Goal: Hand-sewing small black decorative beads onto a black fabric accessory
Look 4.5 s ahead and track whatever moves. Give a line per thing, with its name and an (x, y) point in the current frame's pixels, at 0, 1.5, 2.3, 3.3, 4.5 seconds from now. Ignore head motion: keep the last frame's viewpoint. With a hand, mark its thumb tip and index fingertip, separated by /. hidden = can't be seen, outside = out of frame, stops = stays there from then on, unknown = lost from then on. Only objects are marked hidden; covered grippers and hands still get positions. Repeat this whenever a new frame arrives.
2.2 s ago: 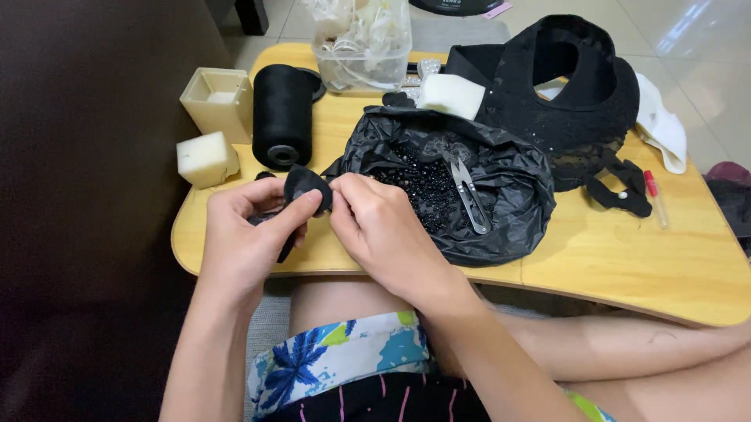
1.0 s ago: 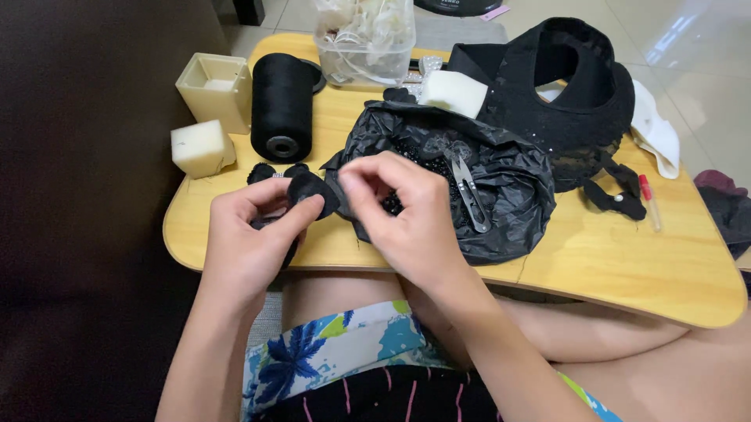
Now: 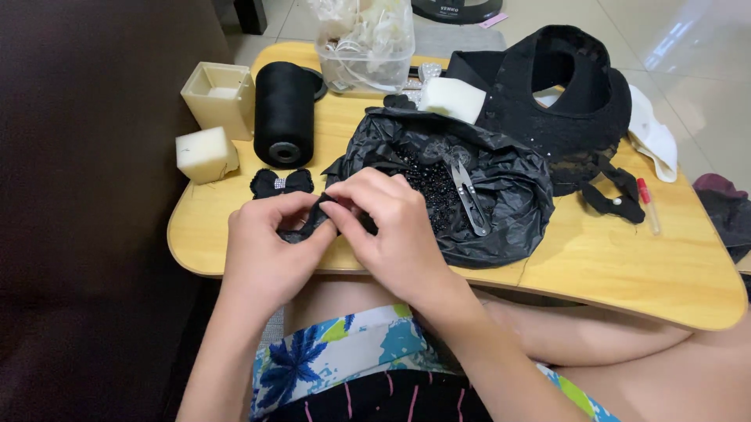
black fabric bow with round rhinestone: (311, 219) (305, 214) (324, 226) (296, 207) (307, 227)
left hand: (329, 214)/(336, 214) (310, 201)/(321, 195) (336, 215)/(340, 215) (290, 190)/(300, 187) (334, 221)/(336, 211)
right hand: (325, 202)/(324, 198) (328, 204)/(327, 204) (345, 188)/(340, 203) (331, 207)/(330, 199) (333, 205)/(337, 207)

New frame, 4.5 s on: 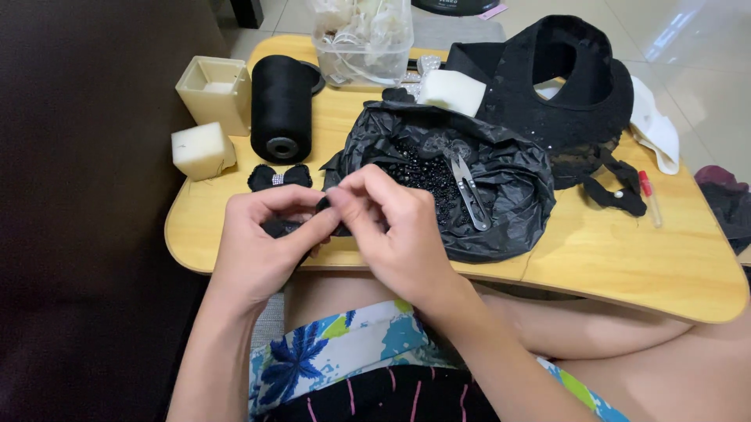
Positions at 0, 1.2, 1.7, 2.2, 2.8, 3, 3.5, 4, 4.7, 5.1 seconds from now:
black fabric bow with round rhinestone: (307, 223) (328, 213) (297, 202) (322, 210) (320, 206) (319, 207) (282, 203) (308, 205) (325, 209) (325, 213)
left hand: (335, 217)/(337, 206) (349, 210)/(348, 203) (307, 197)/(307, 188) (338, 208)/(339, 202) (331, 207)/(332, 196) (336, 207)/(334, 199) (288, 198)/(286, 186) (314, 199)/(314, 190) (341, 215)/(339, 202) (338, 214)/(338, 205)
right hand: (334, 200)/(338, 203) (354, 177)/(363, 217) (371, 174)/(388, 174) (353, 191)/(347, 210) (347, 200)/(341, 206) (348, 198)/(342, 206) (353, 205)/(351, 152) (354, 196)/(342, 211) (336, 194)/(339, 181) (375, 176)/(361, 188)

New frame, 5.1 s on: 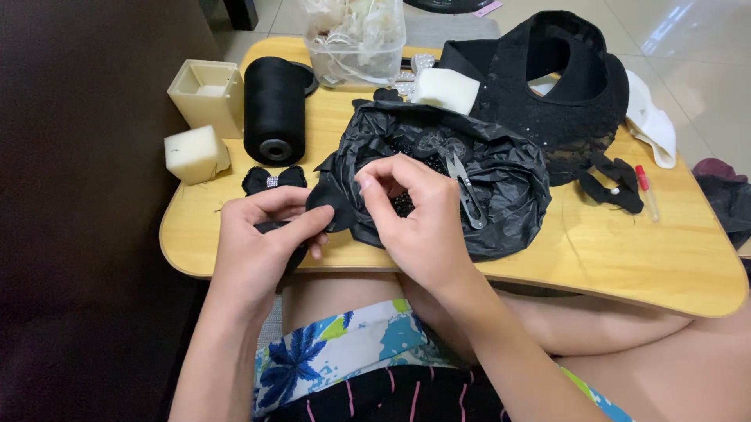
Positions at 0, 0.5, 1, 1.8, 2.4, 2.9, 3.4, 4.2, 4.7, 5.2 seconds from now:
black fabric bow with round rhinestone: (319, 213) (322, 215) (322, 216) (321, 216) (323, 218) (320, 214) (296, 200) (376, 170) (400, 175) (404, 174)
left hand: (333, 214)/(333, 205) (337, 219)/(337, 210) (332, 219)/(335, 212) (329, 219)/(332, 210) (336, 218)/(338, 207) (331, 216)/(334, 203) (296, 189)/(299, 180) (353, 172)/(374, 181) (333, 158)/(386, 188) (338, 169)/(380, 189)
right hand: (368, 176)/(355, 188) (347, 188)/(343, 207) (356, 188)/(349, 200) (371, 176)/(365, 189) (349, 192)/(346, 205) (371, 177)/(369, 195) (360, 197)/(350, 194) (416, 170)/(408, 168) (428, 165)/(419, 165) (430, 162)/(422, 167)

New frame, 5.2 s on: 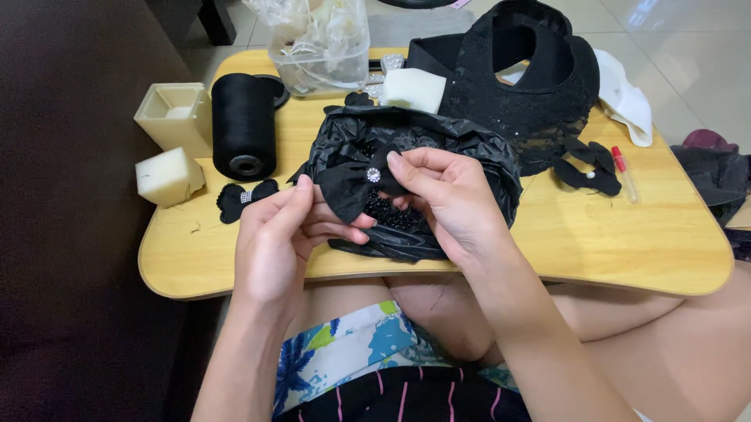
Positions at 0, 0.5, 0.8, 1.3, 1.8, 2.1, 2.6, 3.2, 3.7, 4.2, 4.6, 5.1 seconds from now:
black fabric bow with round rhinestone: (370, 178) (382, 184) (429, 168) (547, 135) (590, 156) (583, 153) (584, 154) stops
scalloped black bow with round rhinestone: (418, 140) (418, 140) (418, 140) (418, 140) (418, 140) (418, 140) (398, 133) (369, 121) (416, 150) (444, 146) (447, 145) (420, 153)
left hand: (300, 181)/(347, 196) (334, 176)/(351, 184) (353, 166)/(373, 190) (326, 161)/(339, 172) (209, 222)/(195, 201) (259, 197)/(258, 187) (410, 141)/(386, 147) (361, 125)/(350, 127) (397, 159)/(380, 150) (425, 161)/(403, 145) (433, 159)/(410, 139) (417, 154)/(402, 124)
right hand: (396, 164)/(390, 169) (409, 161)/(409, 162) (463, 147)/(461, 148) (593, 117)/(584, 125) (612, 153)/(639, 129) (607, 156)/(610, 139) (597, 162)/(609, 134) (524, 151)/(519, 126) (442, 149)/(440, 148) (473, 145)/(470, 144) (477, 139)/(473, 144) (437, 148)/(441, 179)

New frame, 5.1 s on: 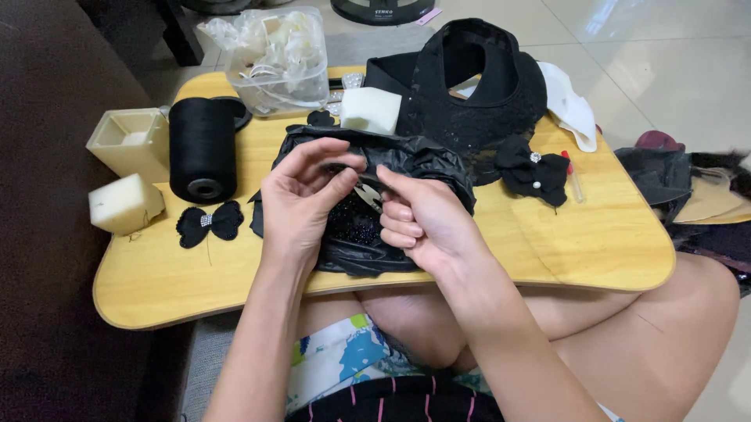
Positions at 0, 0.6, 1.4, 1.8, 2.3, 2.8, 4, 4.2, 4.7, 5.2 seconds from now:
scalloped black bow with round rhinestone: (366, 171) (335, 194) (345, 201) (347, 201) (348, 199) (349, 199) (350, 190) (351, 191) (330, 193) (258, 200)
metal thread snips: (371, 197) (372, 195) (374, 193) (377, 192) (378, 191) (378, 191) (378, 181) (382, 173) (368, 206) (368, 206)
left hand: (359, 173)/(344, 145) (324, 175)/(329, 166) (332, 185)/(335, 177) (333, 182)/(335, 175) (339, 179)/(343, 173) (339, 181)/(342, 172) (351, 174)/(356, 175) (344, 171)/(349, 170) (323, 153)/(327, 149) (192, 219)/(187, 200)
right hand: (380, 166)/(385, 196) (378, 189)/(373, 196) (364, 193)/(364, 203) (368, 192)/(365, 201) (367, 187)/(367, 198) (369, 192)/(365, 201) (376, 186)/(383, 203) (378, 178)/(383, 186) (341, 175)/(346, 165) (283, 196)/(281, 194)

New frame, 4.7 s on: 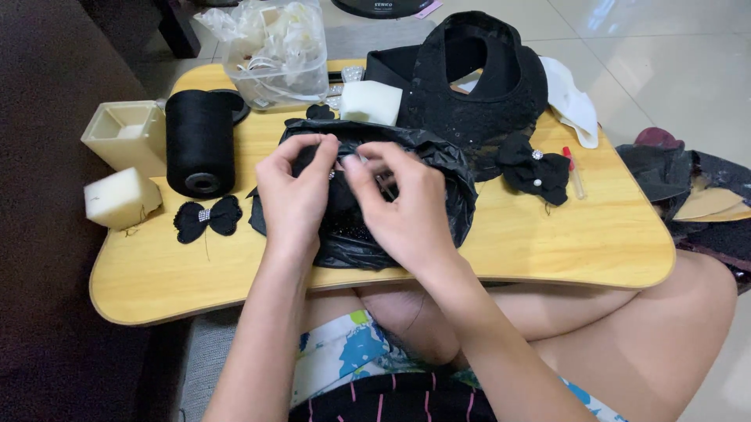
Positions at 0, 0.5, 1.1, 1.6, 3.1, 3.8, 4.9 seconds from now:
scalloped black bow with round rhinestone: (338, 183) (267, 187) (296, 180) (375, 153) (315, 184) (327, 178) (344, 173)
metal thread snips: (386, 183) (386, 183) (386, 183) (386, 183) (360, 193) (373, 189) hidden
left hand: (331, 142)/(335, 139) (197, 206)/(193, 187) (294, 208)/(297, 199) (371, 168)/(340, 150) (312, 181)/(308, 183) (323, 177)/(318, 178) (344, 169)/(340, 168)
right hand: (350, 164)/(355, 155) (290, 184)/(288, 183) (329, 172)/(328, 174) (404, 149)/(396, 150) (366, 200)/(361, 199) (377, 197)/(375, 186) (373, 169)/(381, 184)

